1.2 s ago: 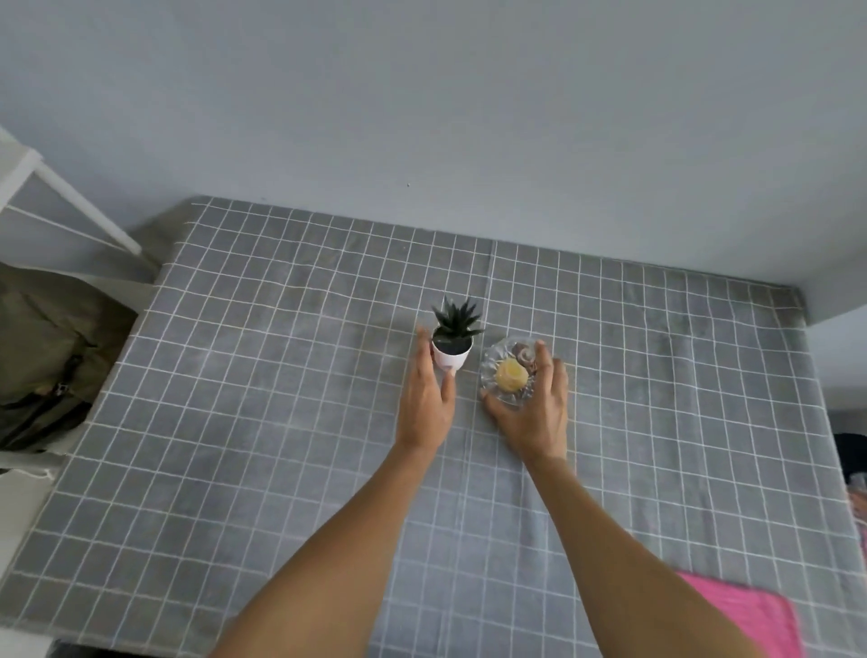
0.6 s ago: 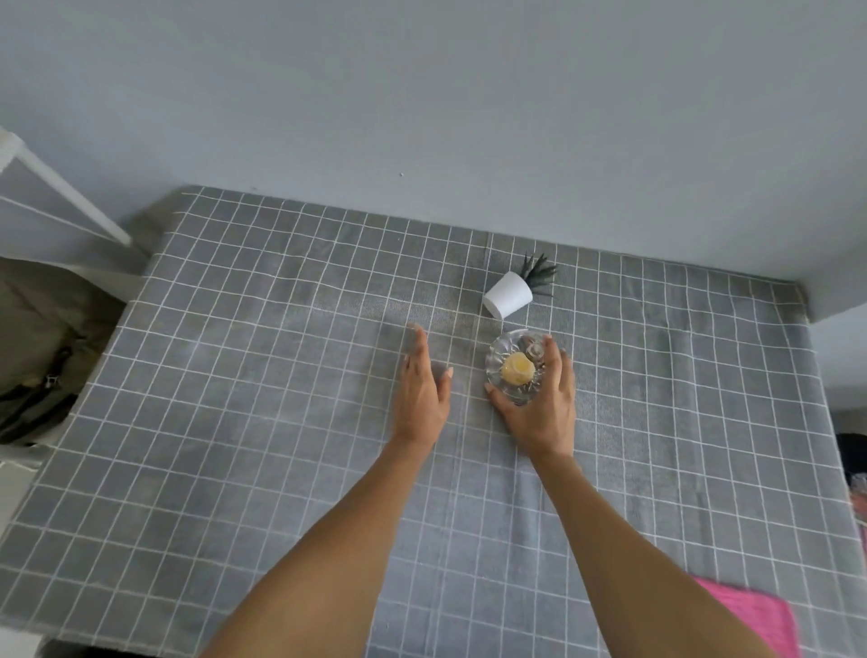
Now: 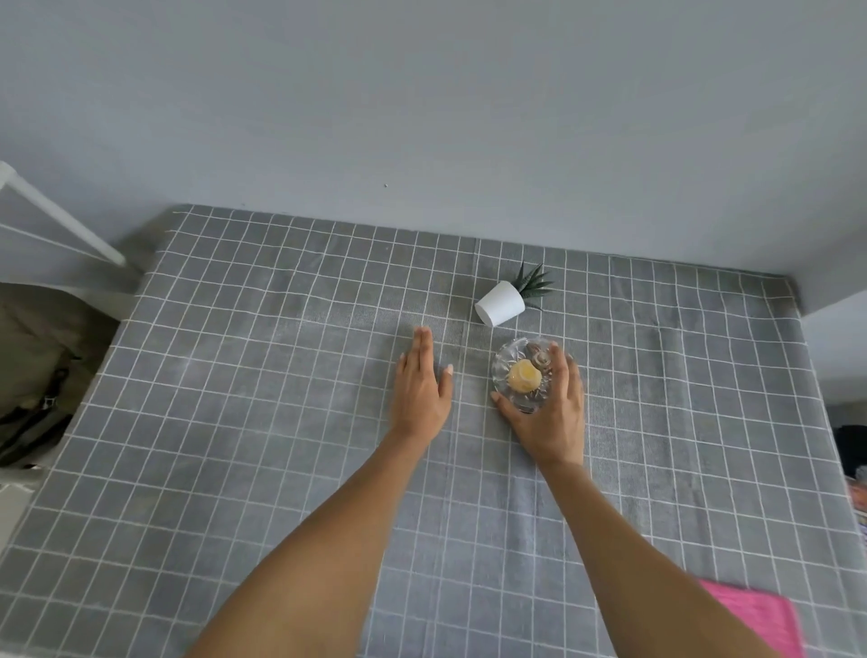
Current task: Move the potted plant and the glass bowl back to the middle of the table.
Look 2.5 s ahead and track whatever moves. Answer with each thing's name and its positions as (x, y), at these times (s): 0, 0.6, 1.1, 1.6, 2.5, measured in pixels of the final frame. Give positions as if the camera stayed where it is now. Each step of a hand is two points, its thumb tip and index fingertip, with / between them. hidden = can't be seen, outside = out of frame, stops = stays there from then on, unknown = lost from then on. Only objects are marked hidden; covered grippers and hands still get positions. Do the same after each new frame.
small succulent in white pot: (508, 298) (515, 295) (512, 295) (445, 323) (415, 351)
left hand: (448, 365)/(423, 327) (521, 320)/(492, 273) (512, 314)/(501, 267) (458, 340)/(429, 312) (424, 367)/(391, 325)
right hand: (492, 396)/(551, 343) (522, 400)/(584, 350) (522, 400)/(584, 353) (483, 401)/(538, 347) (463, 400)/(522, 339)

